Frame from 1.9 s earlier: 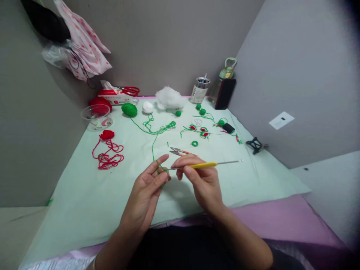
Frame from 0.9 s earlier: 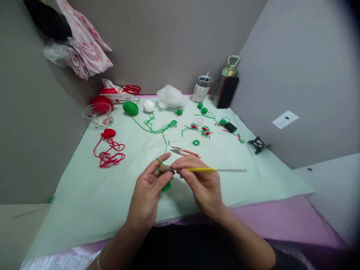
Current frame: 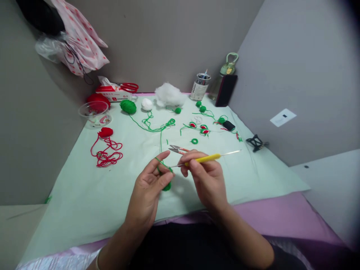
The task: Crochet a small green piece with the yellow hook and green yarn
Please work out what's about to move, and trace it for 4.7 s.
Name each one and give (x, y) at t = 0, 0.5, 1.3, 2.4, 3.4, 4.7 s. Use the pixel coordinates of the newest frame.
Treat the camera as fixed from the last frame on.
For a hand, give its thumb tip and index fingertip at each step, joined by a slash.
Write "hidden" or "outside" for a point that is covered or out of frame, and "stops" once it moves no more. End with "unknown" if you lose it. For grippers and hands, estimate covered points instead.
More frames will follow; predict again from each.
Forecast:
yellow crochet hook: (206, 158) (197, 187) (210, 160) (216, 161) (204, 151) (216, 158)
green crochet piece: (167, 185) (170, 181) (167, 183) (167, 182) (179, 174) (170, 181)
green yarn strand: (161, 143) (168, 143) (168, 143) (170, 142) stops
left hand: (172, 170)/(166, 153) (171, 166)/(173, 154) (172, 169)/(171, 154) (173, 165)/(172, 153) (185, 179)/(175, 152) (174, 165)/(174, 151)
right hand: (190, 160)/(183, 162) (178, 175)/(169, 169) (194, 162)/(185, 163) (198, 162)/(190, 161) (196, 150)/(190, 151) (202, 157)/(195, 158)

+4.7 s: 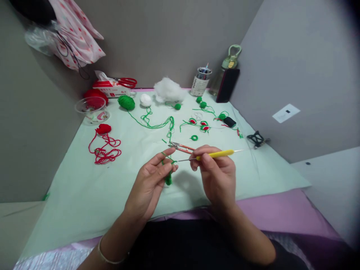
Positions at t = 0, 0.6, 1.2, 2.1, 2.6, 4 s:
yellow crochet hook: (216, 154) (202, 146) (211, 157) (212, 158) (204, 157) (185, 143)
green crochet piece: (168, 178) (181, 174) (177, 170) (177, 177) (175, 175) (164, 162)
orange thread snips: (182, 148) (182, 148) (182, 148) (182, 148) (182, 148) (176, 161)
left hand: (173, 162)/(173, 148) (188, 178)/(180, 150) (182, 159)/(178, 142) (184, 163)/(181, 146) (180, 159)/(177, 160) (170, 145)/(164, 145)
right hand: (202, 154)/(194, 155) (199, 141)/(194, 143) (193, 156)/(187, 155) (196, 158)/(190, 158) (185, 159)/(179, 156) (172, 167)/(177, 167)

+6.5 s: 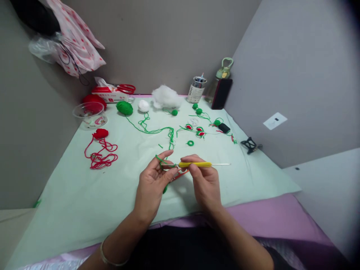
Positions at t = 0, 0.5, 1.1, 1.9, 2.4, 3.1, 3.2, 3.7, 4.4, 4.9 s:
yellow crochet hook: (197, 164) (199, 165) (203, 169) (210, 167) (202, 169) (276, 159) (270, 161) (240, 158) (192, 118) (186, 124)
green crochet piece: (165, 188) (171, 179) (172, 182) (170, 185) (175, 184) (255, 192) (249, 191) (222, 183) (187, 142) (170, 135)
small green crocheted ring: (191, 143) (191, 143) (191, 143) (191, 143) (191, 143) (191, 143) (191, 143) (180, 138) (161, 130) (153, 132)
green yarn strand: (171, 140) (170, 141) (170, 145) (169, 146) (169, 144) (167, 149) (165, 161) (141, 155) (146, 150) (146, 147)
left hand: (178, 166)/(171, 150) (172, 167)/(172, 155) (177, 171)/(163, 146) (175, 171)/(171, 151) (181, 176)/(175, 152) (125, 141)/(128, 134) (128, 142)/(135, 135) (190, 145)/(197, 145) (163, 129)/(158, 128) (155, 131)/(153, 135)
right hand: (189, 163)/(182, 160) (187, 167)/(184, 163) (186, 168)/(181, 165) (192, 167)/(184, 165) (186, 169)/(178, 169) (287, 170)/(291, 176) (273, 170)/(278, 173) (240, 161)/(237, 171) (189, 119)/(184, 127) (175, 126)/(171, 127)

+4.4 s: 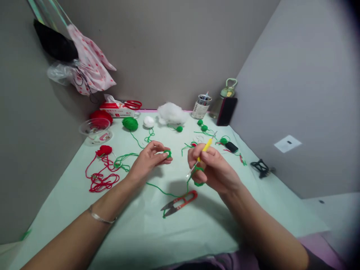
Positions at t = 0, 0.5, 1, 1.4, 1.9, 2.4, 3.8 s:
yellow crochet hook: (204, 150) (194, 148) (187, 152) (187, 153) (188, 157) (188, 157) (230, 224)
green crochet piece: (199, 178) (177, 159) (172, 156) (171, 157) hidden hidden (186, 231)
small green crocheted ring: (168, 154) (158, 154) (162, 158) (162, 160) (164, 160) (164, 161) (184, 231)
green yarn strand: (153, 185) (151, 172) (154, 170) (154, 171) (159, 173) (161, 171) (159, 188)
left hand: (170, 153)/(164, 150) (161, 153)/(158, 156) (164, 159)/(165, 162) (165, 160)/(165, 162) (165, 164)/(167, 163) (166, 162)/(165, 165) (169, 224)/(180, 195)
right hand: (202, 152)/(195, 158) (182, 149)/(178, 150) (177, 156)/(172, 153) (176, 156)/(170, 154) (177, 163)/(169, 158) (176, 161)/(167, 157) (198, 215)/(189, 221)

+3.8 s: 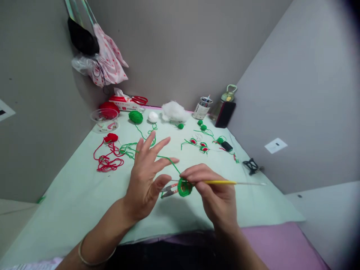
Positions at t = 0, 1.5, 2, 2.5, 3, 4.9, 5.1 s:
yellow crochet hook: (218, 182) (192, 220) (211, 182) (208, 176) (196, 210) hidden (215, 179)
green crochet piece: (184, 188) (178, 181) (172, 189) (178, 191) (178, 193) (178, 192) (171, 186)
small green crocheted ring: (184, 182) hidden (169, 187) (176, 188) hidden hidden (171, 179)
green yarn strand: (165, 157) (142, 168) (138, 166) (141, 168) (143, 168) (146, 170) (144, 168)
left hand: (173, 177)/(181, 169) (178, 179)/(176, 164) (174, 184)/(173, 161) (180, 184)/(180, 168) (178, 179)/(175, 161) (179, 178)/(180, 166) (175, 179)/(178, 168)
right hand: (194, 180)/(188, 180) (177, 192)/(171, 188) (195, 180)/(188, 180) (197, 176)/(191, 178) (178, 186)/(174, 180) unknown

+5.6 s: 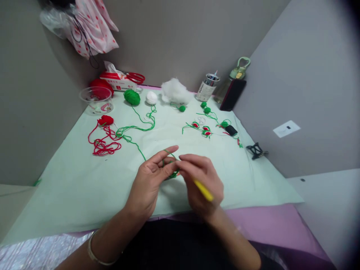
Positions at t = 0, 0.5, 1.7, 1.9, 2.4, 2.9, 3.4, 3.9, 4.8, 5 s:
yellow crochet hook: (204, 191) (210, 157) (207, 191) (219, 185) (217, 171) (225, 167) (214, 178) (215, 166) stops
green crochet piece: (174, 175) (175, 174) (169, 169) (177, 187) (175, 176) (163, 183) (175, 176) (166, 182) (173, 181) (175, 174)
small green crocheted ring: (173, 166) (175, 168) (174, 175) (174, 176) (172, 176) (170, 176) hidden hidden hidden hidden
left hand: (180, 161)/(179, 149) (179, 164)/(178, 148) (181, 165)/(172, 142) (179, 166)/(178, 150) (182, 165)/(178, 148) (177, 162)/(179, 150) (182, 164)/(179, 148) (179, 163)/(176, 146) (183, 163)/(181, 147) (181, 162)/(180, 147)
right hand: (183, 170)/(176, 164) (202, 155)/(193, 157) (185, 171)/(178, 164) (192, 172)/(185, 165) (193, 168)/(183, 165) (208, 162)/(198, 163) (186, 170)/(178, 165) (198, 162)/(189, 162) (196, 161)/(188, 160) (190, 164)/(182, 161)

